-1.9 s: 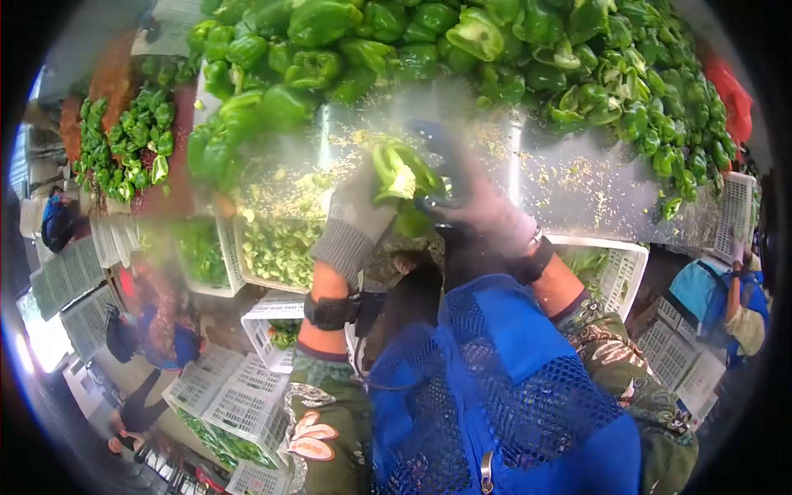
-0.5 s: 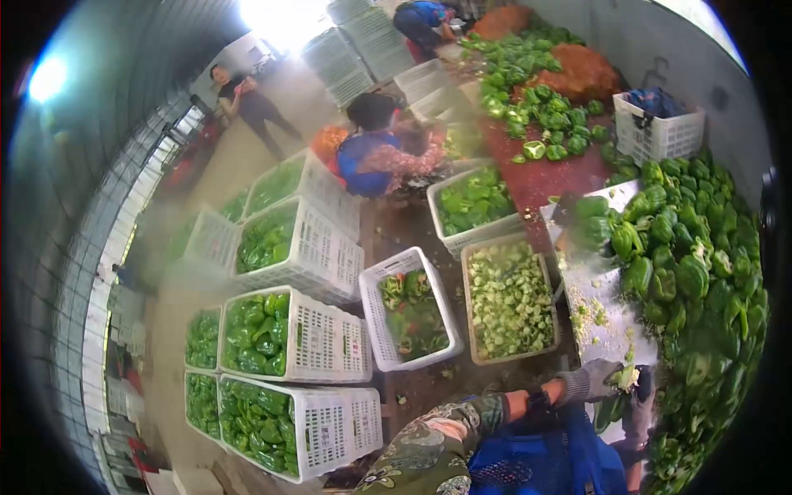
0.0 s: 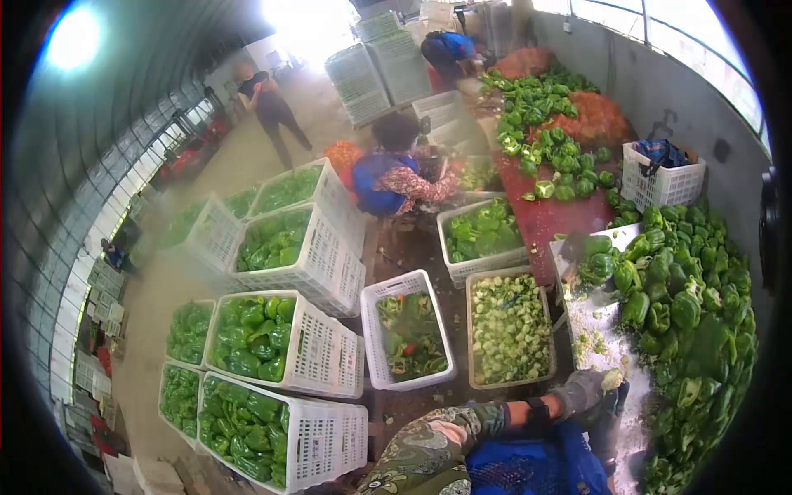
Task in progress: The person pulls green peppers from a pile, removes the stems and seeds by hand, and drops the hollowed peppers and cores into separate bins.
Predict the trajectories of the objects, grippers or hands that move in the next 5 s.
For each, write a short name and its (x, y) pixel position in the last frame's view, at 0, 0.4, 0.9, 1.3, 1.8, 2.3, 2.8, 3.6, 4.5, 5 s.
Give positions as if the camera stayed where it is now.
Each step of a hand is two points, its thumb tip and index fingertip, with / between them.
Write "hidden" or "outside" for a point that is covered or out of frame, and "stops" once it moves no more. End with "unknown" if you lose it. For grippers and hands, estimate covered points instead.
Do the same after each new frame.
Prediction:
split green pepper: (611, 398) (642, 387) (626, 433) (638, 405) (638, 444) (664, 406) outside hidden hidden hidden
pale pepper core: (613, 379) (659, 358) (650, 390) (626, 338) hidden hidden hidden hidden hidden hidden
split green pepper: hidden hidden hidden hidden hidden hidden hidden hidden (600, 270) (593, 292)
left hand: (605, 391)/(609, 377) (643, 386)/(653, 331) (642, 403)/(652, 375) (627, 348)/(628, 334) (585, 373)/(587, 361) (655, 399)/(654, 404) (601, 421)/(613, 409) (622, 392)/(629, 388) (575, 274)/(572, 260) (568, 282)/(571, 262)
right hand: (604, 398)/(612, 380) (661, 378)/(665, 362) (646, 408)/(648, 397) (650, 394)/(655, 384) (657, 433)/(661, 435) (671, 404)/(682, 394) outside (648, 379)/(654, 376) (560, 300)/(568, 287) (601, 295)/(603, 273)

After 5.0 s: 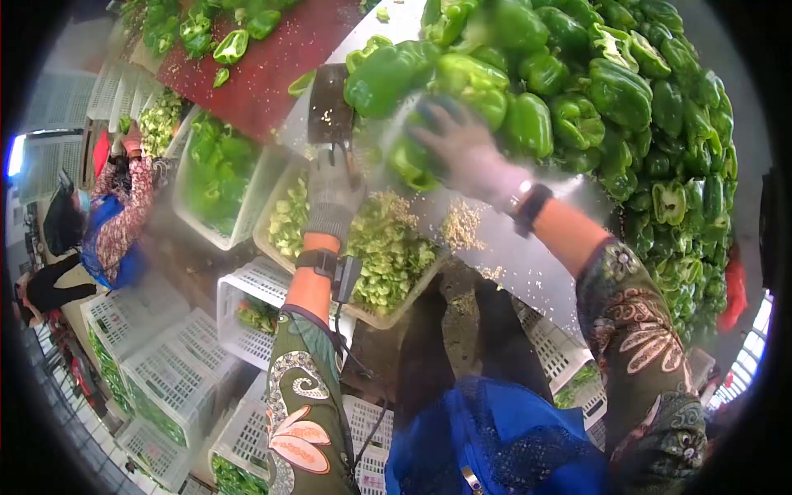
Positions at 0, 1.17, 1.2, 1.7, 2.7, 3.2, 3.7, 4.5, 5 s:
cleaver with wooden handle: (329, 109) (342, 119) stops
split green pepper: (417, 155) (576, 235) (582, 239) (557, 335) (542, 419) (541, 424) (514, 442) (562, 434) (613, 398)
left hand: (359, 180)/(334, 144) (581, 244)/(558, 218) (587, 247)/(563, 221) (589, 355)/(558, 322) (517, 439)/(536, 435) (445, 416)/(409, 416) (442, 459)/(452, 432) (519, 423)/(517, 407) (464, 343)/(452, 315)
right hand: (441, 168)/(413, 128) (633, 244)/(614, 235) (631, 247)/(610, 238) (618, 373)/(595, 349) (589, 442)/(567, 422) (592, 432)/(569, 413) (571, 437)/(522, 424) (591, 424)/(571, 403) (643, 321)/(650, 304)

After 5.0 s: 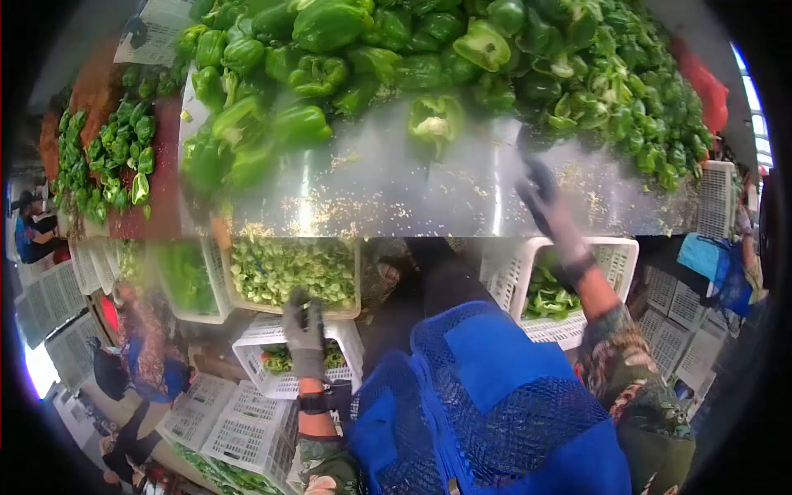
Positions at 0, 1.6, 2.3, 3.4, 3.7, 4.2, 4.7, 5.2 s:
split green pepper: (434, 124) (316, 292) (328, 300) (325, 313) (240, 364) (222, 359) (213, 355) (237, 351)
left hand: (316, 305)/(299, 288) (338, 355)/(309, 332) (349, 293)/(339, 283) (359, 337)/(336, 317) (261, 387)/(262, 369) (253, 388)/(233, 378) (243, 357)/(229, 347) (246, 352)/(245, 333)
right hand: (520, 187)/(529, 162) (335, 292)/(315, 268) (331, 411)/(296, 324) (338, 333)/(342, 312) (281, 282)/(265, 263) (232, 346)/(218, 340) (212, 392)/(200, 372) (233, 390)/(221, 357)

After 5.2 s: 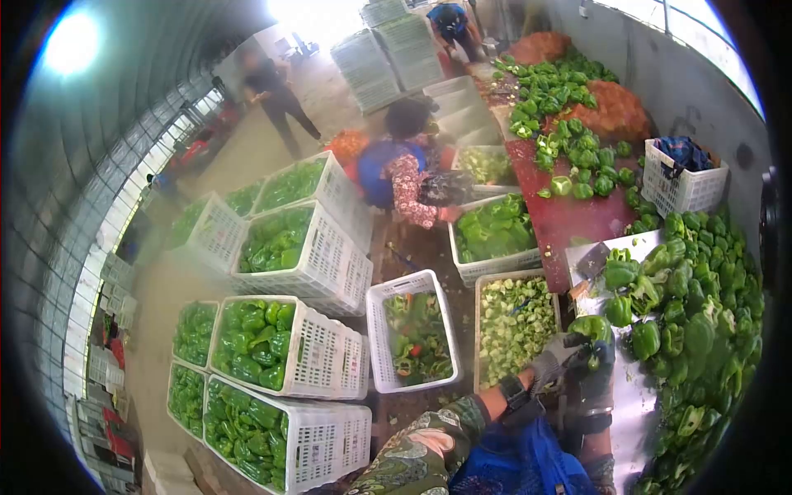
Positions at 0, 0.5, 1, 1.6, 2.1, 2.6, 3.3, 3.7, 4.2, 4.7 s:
split green pepper: (592, 337) (605, 341) (662, 322) (621, 330) (649, 310) (665, 356) (651, 367) (633, 364) (646, 422) outside
left hand: (587, 342)/(588, 338) (585, 371)/(596, 337) (573, 308)/(577, 305) (594, 319)/(602, 312) (567, 314)/(567, 291) (611, 352)/(615, 322) (642, 387)/(644, 379) (617, 373)/(626, 365) (625, 390)/(629, 375) (596, 341)/(592, 333)
right hand: (602, 344)/(597, 328) (597, 361)/(620, 330) (660, 342)/(689, 316) (612, 348)/(639, 315) (660, 338)/(656, 314) (681, 380)/(672, 348) (646, 383)/(659, 360) (626, 382)/(650, 349) (648, 427)/(656, 418) outside

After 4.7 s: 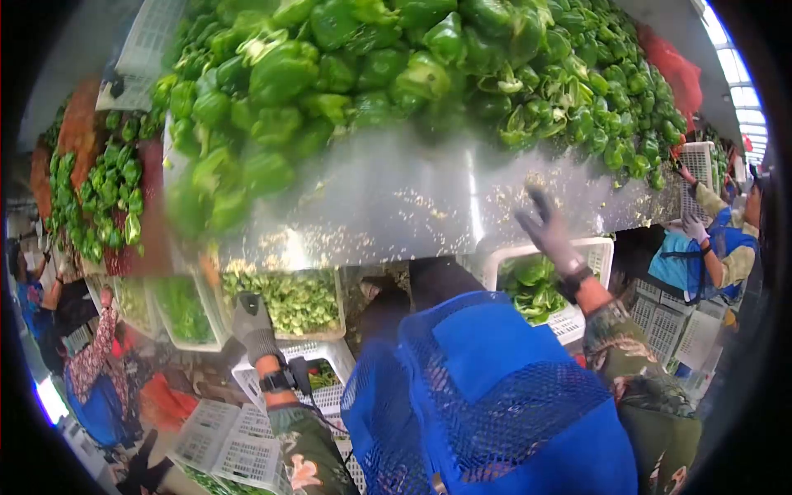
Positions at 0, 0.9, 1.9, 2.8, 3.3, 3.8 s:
halved green pepper: (422, 79) (422, 203) (372, 306) (348, 249) (312, 283) (273, 263)
left hand: (258, 296)/(249, 299) (412, 207)/(402, 181) (363, 339)/(326, 302) (252, 316)/(220, 311) (313, 304)/(309, 292) (260, 358)/(253, 343)
right hand: (518, 216)/(529, 188) (448, 192)/(435, 161) (358, 344)/(344, 320) (338, 224)/(324, 226) (305, 320)/(293, 291) (257, 328)/(237, 283)

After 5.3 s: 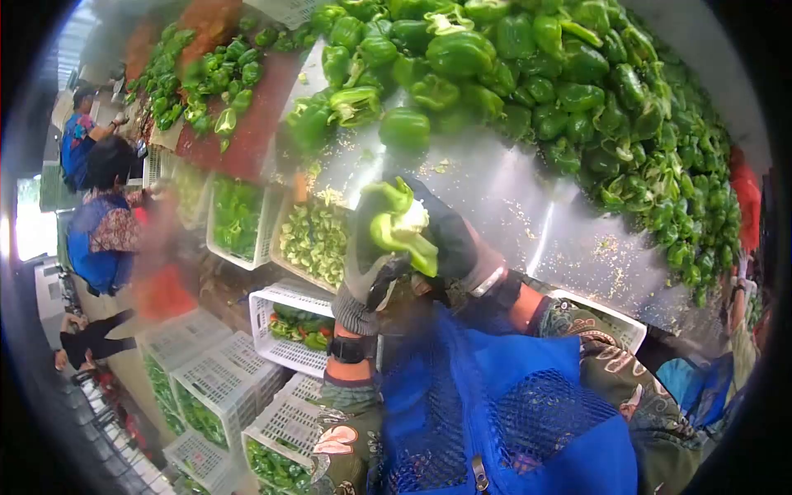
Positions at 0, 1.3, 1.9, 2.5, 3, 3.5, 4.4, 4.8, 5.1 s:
split green pepper: (401, 225) (431, 266) (471, 226) (496, 218) (469, 216) (574, 320) hidden hidden hidden
whole green pepper: (405, 129) (405, 129) (405, 129) (405, 129) (405, 129) (405, 129) (443, 164) (443, 159) (443, 158)
left hand: (412, 254)/(377, 195) (409, 244)/(374, 215) (463, 243)/(447, 198) (474, 237)/(465, 221) (347, 233)/(342, 222) (360, 214)/(350, 202) (455, 180)/(425, 145) (448, 177)/(422, 154) (432, 153)/(430, 152)
right hand: (414, 209)/(394, 177) (444, 240)/(428, 223) (474, 223)/(481, 208) (486, 219)/(494, 208) (490, 213)/(487, 189) (593, 305)/(604, 291) (446, 146)/(452, 137) (453, 144)/(458, 138) (455, 136)/(450, 134)

